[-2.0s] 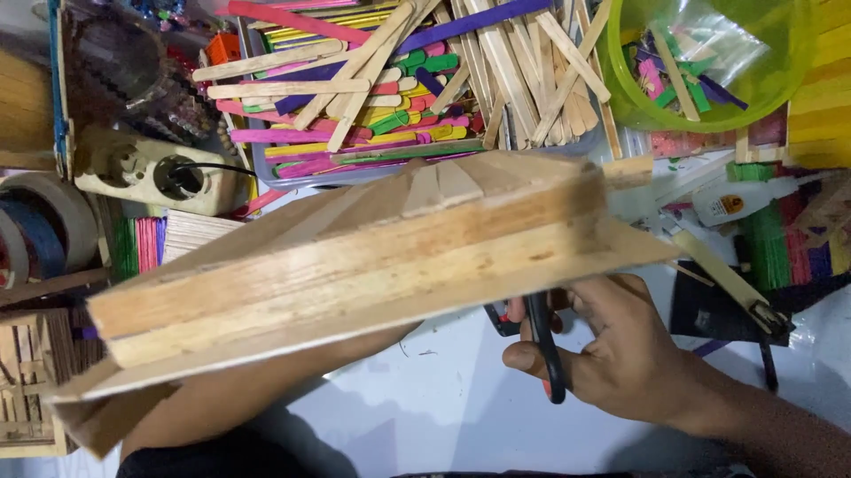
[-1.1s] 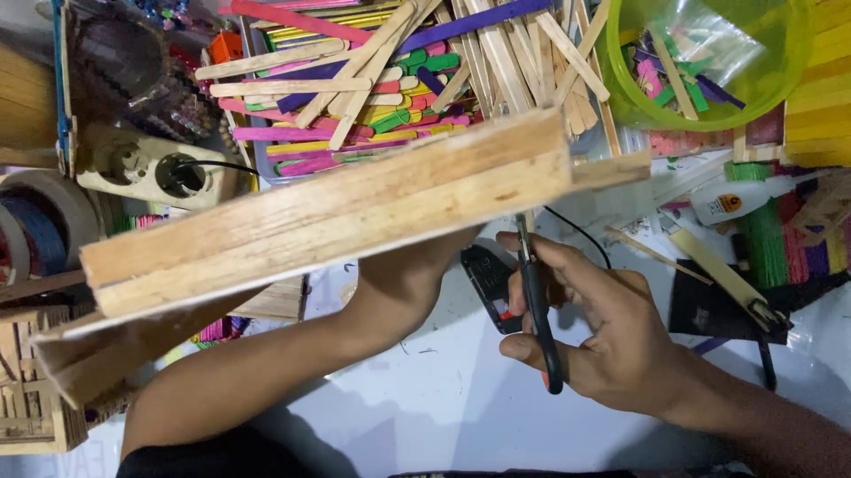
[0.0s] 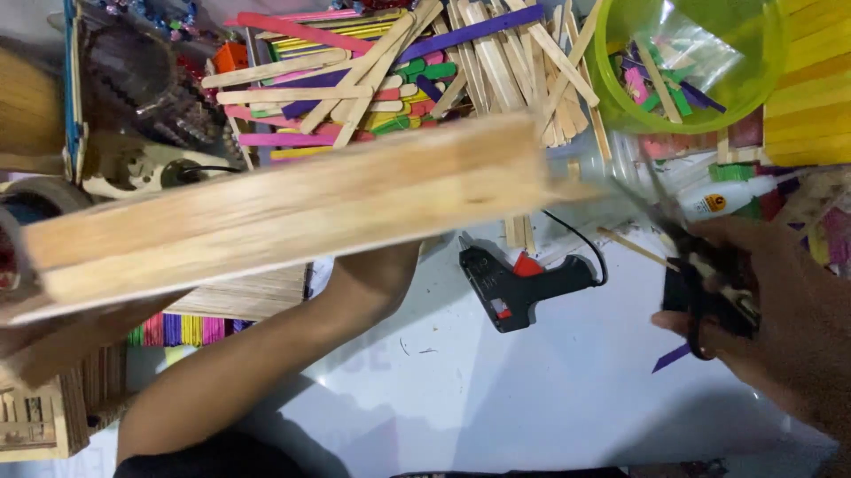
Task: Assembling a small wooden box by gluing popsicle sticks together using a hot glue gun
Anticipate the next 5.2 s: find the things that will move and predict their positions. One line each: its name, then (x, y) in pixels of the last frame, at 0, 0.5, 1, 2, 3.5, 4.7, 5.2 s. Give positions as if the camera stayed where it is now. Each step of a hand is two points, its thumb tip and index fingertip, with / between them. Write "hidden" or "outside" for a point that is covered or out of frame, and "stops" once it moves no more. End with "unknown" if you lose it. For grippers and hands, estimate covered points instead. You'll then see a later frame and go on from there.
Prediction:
popsicle-stick wooden box: (286, 219) (290, 148) (457, 91) (541, 167) (588, 183) (471, 326) (462, 333)
short flat wooden strip: hidden (394, 189) (551, 195) (749, 286) (730, 204) (540, 333) (525, 333)
left hand: (462, 183)/(463, 145) (474, 185)/(481, 160) (495, 217)/(506, 200) (469, 187)/(490, 190) (484, 209)/(496, 114) (505, 400)/(531, 280) (528, 344)/(543, 312)
right hand: (658, 326)/(705, 223) (717, 279)/(689, 245) (558, 223)/(524, 226) (735, 265)/(699, 277) (674, 180)/(683, 214) (552, 352)/(560, 315) (527, 331)/(523, 321)

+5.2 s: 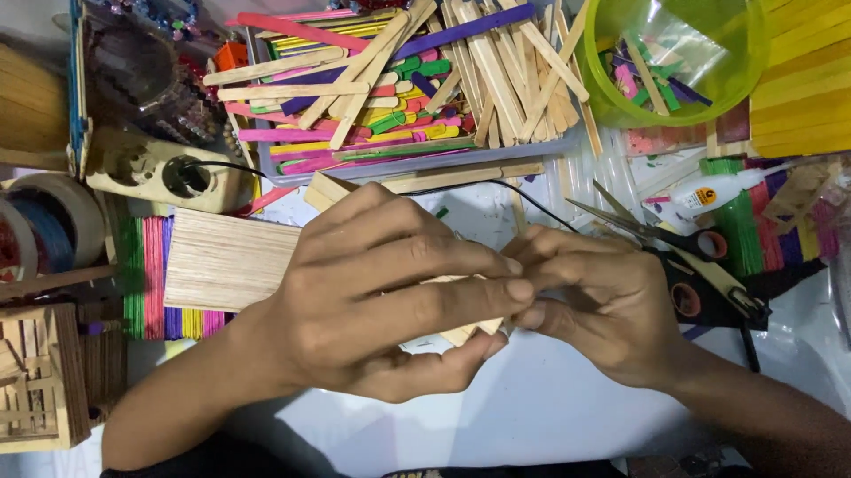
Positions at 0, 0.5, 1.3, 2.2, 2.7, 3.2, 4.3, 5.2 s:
popsicle-stick wooden box: (445, 312) (409, 265) (485, 207) (543, 197) (529, 199) (492, 177) (510, 300) (504, 297)
short flat wooden strip: (511, 319) (519, 322) (534, 327) (563, 301) (579, 287) (615, 311) (588, 216) (584, 215)
left hand: (509, 321)/(522, 290) (497, 338)/(521, 315) (491, 331)/(544, 299) (533, 318)/(577, 286) (512, 294)/(563, 261) (459, 265)/(507, 201) (495, 229)/(514, 206) (498, 231)/(499, 227)
right hand: (513, 316)/(510, 307) (517, 323)/(518, 321) (519, 348)/(525, 320) (536, 333)/(512, 296) (547, 312)/(536, 272) (599, 318)/(589, 293) (540, 211)/(559, 197) (541, 222)/(556, 203)

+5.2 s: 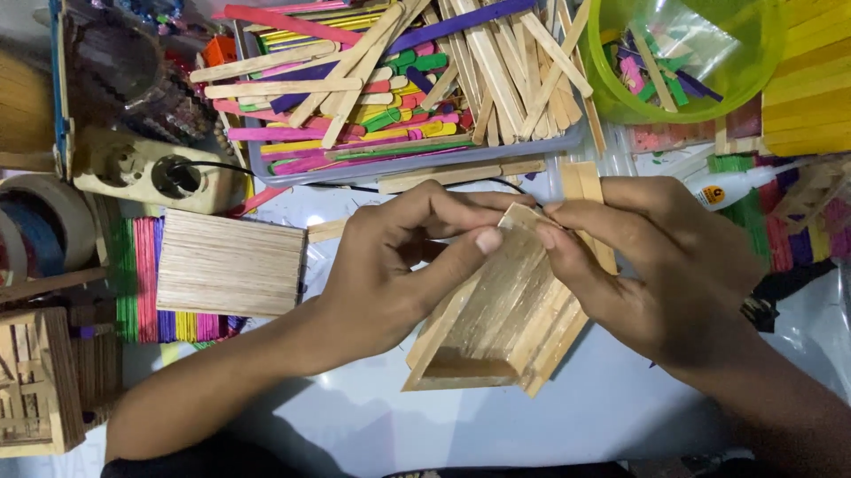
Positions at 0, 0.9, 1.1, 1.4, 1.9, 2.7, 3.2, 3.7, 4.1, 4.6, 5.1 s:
popsicle-stick wooden box: (503, 305) (567, 344) (596, 358) (563, 334) (519, 271) (511, 227) (512, 225) (505, 224) (501, 220) stops
short flat wooden strip: (588, 219) (617, 211) (588, 218) (581, 240) (570, 269) (551, 280) (538, 279) (551, 276) stops
left hand: (496, 238)/(497, 233) (507, 284)/(524, 240) (522, 329)/(542, 243) (523, 356)/(553, 276) (511, 324)/(517, 246) (512, 298)/(506, 243) (496, 276)/(500, 257) (489, 283)/(498, 281) (484, 280)/(492, 283) (483, 278)/(488, 282) (485, 276)/(483, 285)
right hand: (543, 226)/(558, 206) (572, 215)/(584, 207) (554, 260)/(574, 227) (532, 283)/(546, 249) (539, 344)/(551, 282) (551, 281)/(556, 259) (537, 291)/(542, 259) (530, 307)/(527, 290) (527, 301)/(526, 288) (531, 300)/(524, 285) (531, 299)/(520, 280)

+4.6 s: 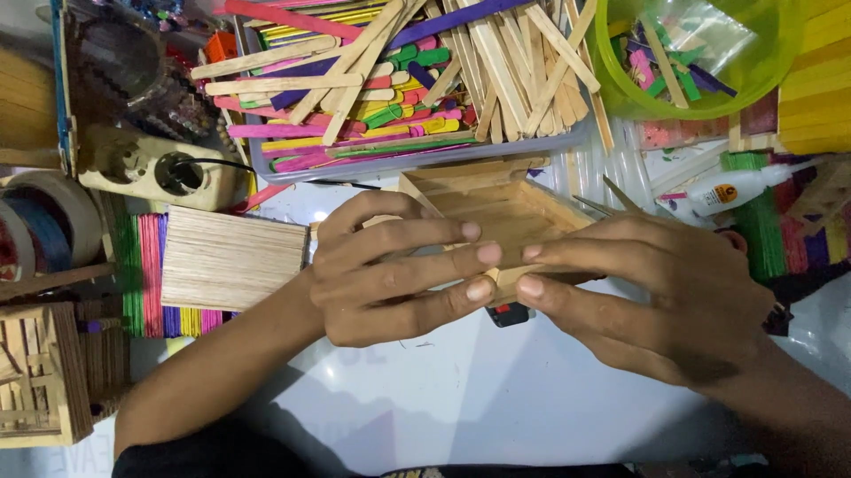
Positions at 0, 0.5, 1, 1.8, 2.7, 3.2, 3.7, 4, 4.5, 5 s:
short flat wooden strip: (548, 274) (547, 273) (544, 273) (544, 274) (543, 275) (541, 267) (538, 262) (539, 263) (516, 275) (513, 271)
left hand: (481, 280)/(486, 284) (482, 278)/(481, 287) (473, 283)/(477, 291) (481, 293)/(483, 298) (511, 297)/(502, 296) (485, 300)/(495, 279) (485, 295)/(495, 283) (478, 295)/(492, 293) (482, 298)/(488, 291) (484, 291)/(481, 271)
right hand: (532, 301)/(523, 288) (532, 301)/(520, 282) (538, 300)/(532, 285) (538, 308)/(527, 288) (549, 300)/(524, 286) (540, 296)/(531, 283) (558, 268)/(525, 276) (541, 279)/(527, 285) (533, 293)/(527, 265) (532, 287)/(526, 258)

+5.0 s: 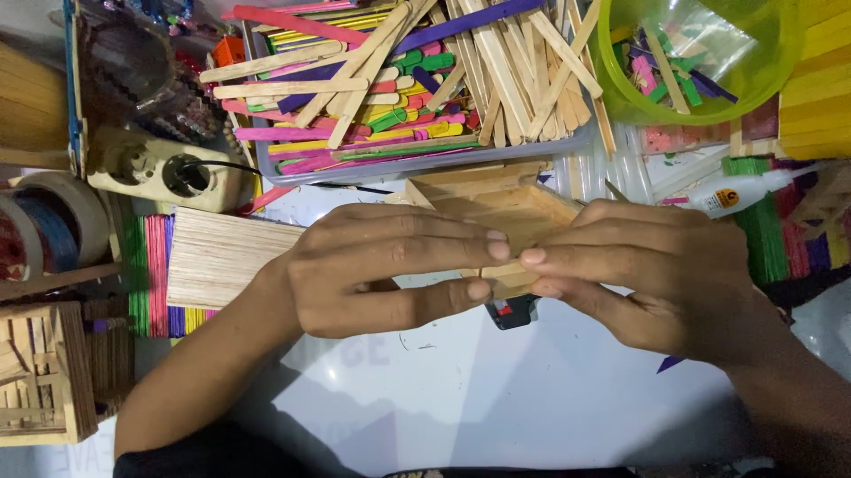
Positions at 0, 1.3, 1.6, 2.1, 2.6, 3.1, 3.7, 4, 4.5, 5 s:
popsicle-stick wooden box: (499, 220) (500, 221) (505, 222) (519, 226) (515, 224) (506, 223) (505, 219) stops
short flat wooden strip: (516, 272) (520, 267) (545, 262) (634, 248) (582, 257) (535, 271) (516, 272) (520, 270) (541, 267) (542, 268)
left hand: (487, 292)/(485, 272) (484, 279)/(485, 278) (480, 283)/(483, 273) (477, 278)/(483, 252) (499, 288)/(501, 264) (507, 292)/(501, 269) (507, 291)/(501, 263) (509, 293)/(493, 264) (506, 283)/(496, 272) (505, 279)/(493, 275)
right hand: (535, 288)/(529, 260) (534, 281)/(531, 251) (532, 285)/(534, 240) (645, 256)/(641, 219) (598, 263)/(614, 220) (552, 261)/(544, 256) (527, 289)/(529, 268) (525, 289)/(536, 272) (530, 294)/(528, 283) (533, 294)/(524, 282)

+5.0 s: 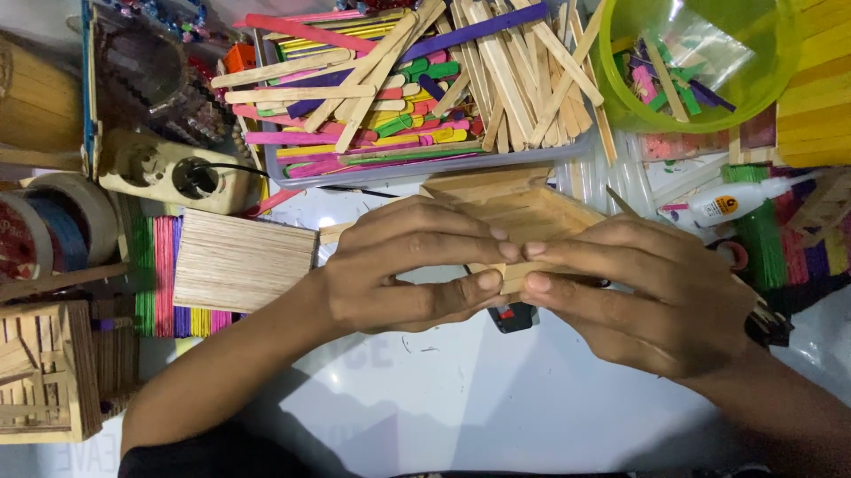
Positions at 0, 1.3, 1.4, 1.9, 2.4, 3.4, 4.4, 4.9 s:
popsicle-stick wooden box: (512, 219) (513, 219) (512, 219) (512, 221) (509, 222) (504, 243) (584, 222) (629, 167)
short flat wooden strip: (545, 271) (535, 277) (534, 275) (534, 270) (535, 269) (526, 271) (543, 291) (500, 253)
left hand: (509, 281)/(497, 276) (512, 293)/(495, 280) (511, 292)/(498, 279) (512, 290)/(507, 290) (512, 286)/(513, 272) (476, 298)/(487, 286) (495, 294)/(429, 228) (458, 246)/(448, 229)
right hand: (536, 296)/(527, 284) (559, 304)/(532, 288) (551, 302)/(531, 289) (540, 295)/(529, 283) (530, 299)/(520, 281) (554, 296)/(568, 263) (584, 349)/(586, 302) (533, 309)/(528, 283)

